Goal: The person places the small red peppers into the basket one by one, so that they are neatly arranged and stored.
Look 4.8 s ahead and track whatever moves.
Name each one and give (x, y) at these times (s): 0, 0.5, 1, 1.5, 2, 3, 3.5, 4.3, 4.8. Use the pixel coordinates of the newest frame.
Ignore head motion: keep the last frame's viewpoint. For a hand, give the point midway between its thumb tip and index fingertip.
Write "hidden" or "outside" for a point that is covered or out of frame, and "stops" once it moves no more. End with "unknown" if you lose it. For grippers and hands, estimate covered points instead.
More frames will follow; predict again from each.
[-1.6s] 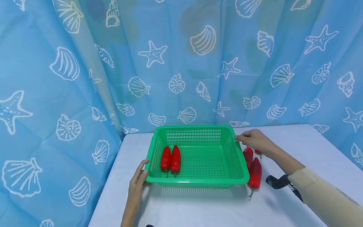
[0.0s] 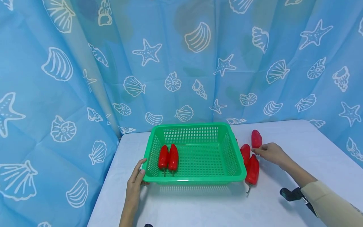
small red pepper: (252, 170) (252, 170) (252, 170) (253, 171) (251, 172) (255, 166) (254, 161) (250, 156) (242, 153)
right hand: (255, 152) (257, 155) (256, 157) (254, 158) (255, 161) (255, 153) (252, 147) (247, 141) (242, 140)

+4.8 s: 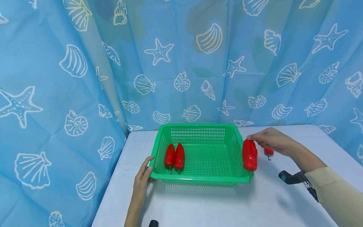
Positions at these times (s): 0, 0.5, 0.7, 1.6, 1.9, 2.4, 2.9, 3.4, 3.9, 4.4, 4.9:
small red pepper: (250, 155) (242, 151) (238, 150) (222, 147) (218, 146) (209, 145) (201, 149) (195, 154) (191, 157) stops
right hand: (250, 142) (243, 138) (240, 137) (226, 134) (222, 133) (211, 132) (202, 135) (196, 140) (192, 143) stops

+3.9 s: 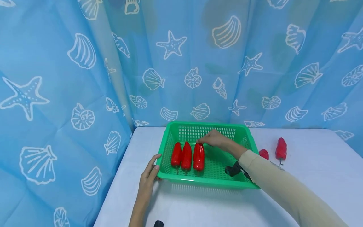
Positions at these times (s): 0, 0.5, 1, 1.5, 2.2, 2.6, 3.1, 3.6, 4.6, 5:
right hand: (201, 143) (198, 143) (198, 143) (199, 144) (202, 145) (204, 140) (215, 136) (229, 133) (264, 141) (268, 146)

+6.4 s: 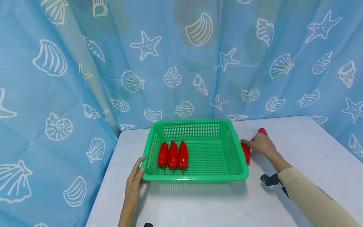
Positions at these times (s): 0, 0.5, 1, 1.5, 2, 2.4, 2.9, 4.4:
small red pepper: (246, 152) (247, 154) (251, 156) (254, 155) (255, 153) (255, 149) (255, 146) (237, 139)
right hand: (247, 145) (246, 145) (246, 146) (247, 143) (250, 140) (250, 137) (251, 133) (234, 124)

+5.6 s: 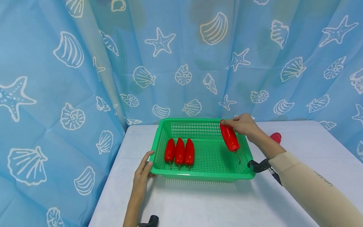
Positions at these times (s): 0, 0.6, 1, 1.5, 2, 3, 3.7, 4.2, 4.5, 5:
small red pepper: (230, 137) (221, 138) (215, 139) (210, 143) (206, 146) (201, 150) stops
right hand: (226, 125) (217, 127) (214, 129) (210, 132) (207, 134) (203, 138) (202, 140) (203, 140) (204, 135) (213, 127)

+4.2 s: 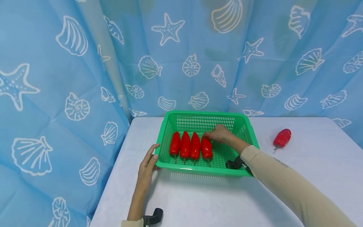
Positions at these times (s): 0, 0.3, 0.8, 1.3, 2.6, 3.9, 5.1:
right hand: (210, 135) (210, 130) (221, 122) (247, 120) (280, 116) (294, 128) (288, 134)

